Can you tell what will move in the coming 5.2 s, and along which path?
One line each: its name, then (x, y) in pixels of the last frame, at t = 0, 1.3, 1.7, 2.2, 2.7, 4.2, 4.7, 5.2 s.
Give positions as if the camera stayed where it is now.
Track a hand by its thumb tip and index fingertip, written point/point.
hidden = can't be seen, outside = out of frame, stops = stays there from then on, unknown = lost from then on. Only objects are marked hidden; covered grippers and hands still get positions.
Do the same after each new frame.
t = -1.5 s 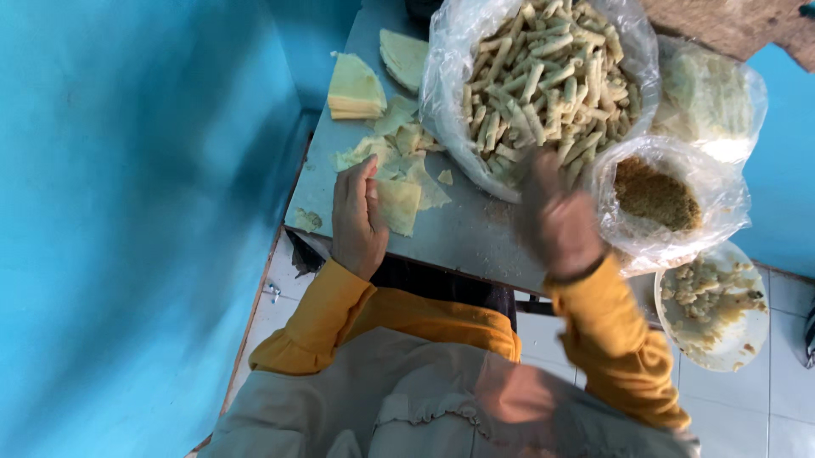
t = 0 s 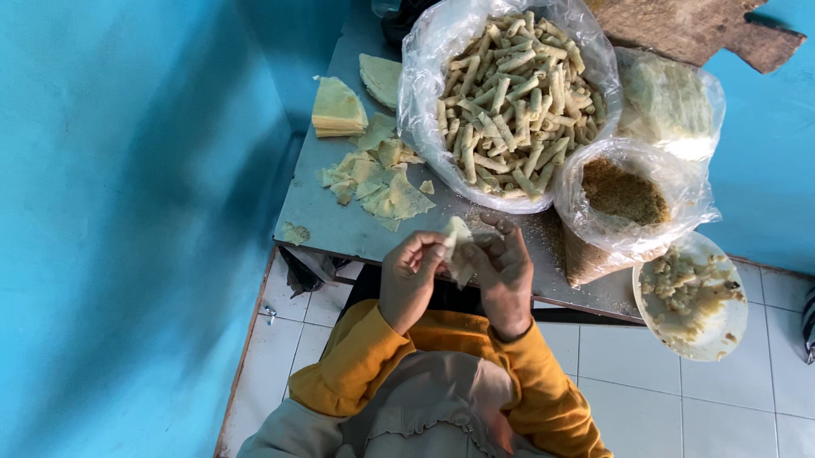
left hand: (439, 252)/(443, 246) (448, 284)/(456, 264) (446, 282)/(456, 264) (445, 282)/(455, 266) (446, 282)/(455, 267) (437, 281)/(451, 269) stops
right hand: (470, 251)/(482, 220) (658, 293)/(654, 283) (698, 298)/(670, 276) (660, 305)/(651, 283) (661, 279)/(645, 269) (499, 304)/(486, 245) (480, 264)/(461, 219) (483, 265)/(449, 230)

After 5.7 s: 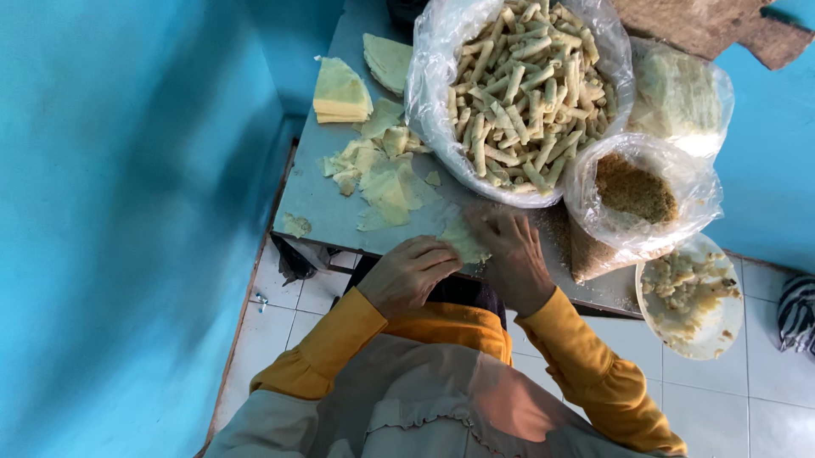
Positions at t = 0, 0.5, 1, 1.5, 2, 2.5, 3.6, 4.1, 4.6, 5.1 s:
pale triangular pastry wrapper: (463, 240) (470, 238) (469, 241) (469, 240) (467, 240) (469, 237) (466, 224) (466, 221) (469, 222) (465, 213)
left hand: (446, 275)/(458, 263) (448, 261)/(447, 246) (445, 241)/(441, 235) (446, 252)/(441, 240) (444, 247)/(443, 242) (452, 265)/(464, 252) (454, 241)/(458, 232) (453, 246)/(459, 233) (454, 244)/(458, 226) (454, 226)/(449, 194)
right hand: (492, 252)/(469, 216) (565, 267)/(535, 246) (596, 184)/(599, 170) (527, 219)/(532, 211) (491, 249)/(488, 234) (494, 252)/(494, 217) (477, 246)/(479, 212) (483, 242)/(480, 214) (486, 249)/(477, 217) (491, 240)/(481, 193)

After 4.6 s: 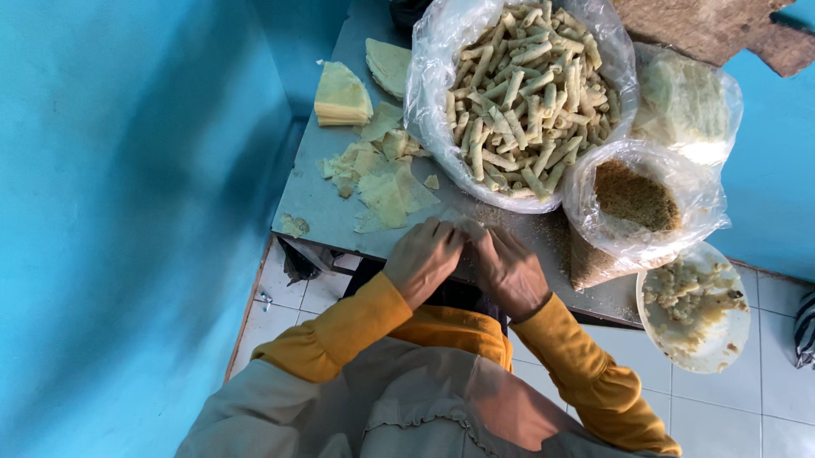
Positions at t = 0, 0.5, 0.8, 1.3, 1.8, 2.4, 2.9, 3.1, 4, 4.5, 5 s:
ragged pale pastry wrapper: (396, 192) (396, 192) (396, 192) (390, 191) (454, 263) (440, 255) (437, 252) (444, 255) (466, 247) (456, 235) (470, 242)
small torn pastry wrapper piece: hidden hidden hidden hidden hidden (397, 207) (381, 191) (370, 208) stops
left hand: (451, 248)/(456, 230) (452, 230)/(447, 197) (396, 212)/(393, 206) (392, 225)/(383, 219) (446, 235)/(450, 234) (379, 194)/(387, 190) (378, 197)/(377, 176) (433, 245)/(430, 217) (467, 271)/(465, 243) (466, 281)/(496, 246) (453, 269)/(471, 243)
right hand: (483, 253)/(474, 221) (487, 244)/(478, 197) (473, 218)/(468, 191) (426, 227)/(435, 197) (479, 249)/(490, 208) (472, 221)/(487, 183) (454, 273)/(453, 229) (457, 272)/(459, 232) (637, 311)/(643, 286) (720, 339)/(704, 308) (663, 311)/(652, 290)

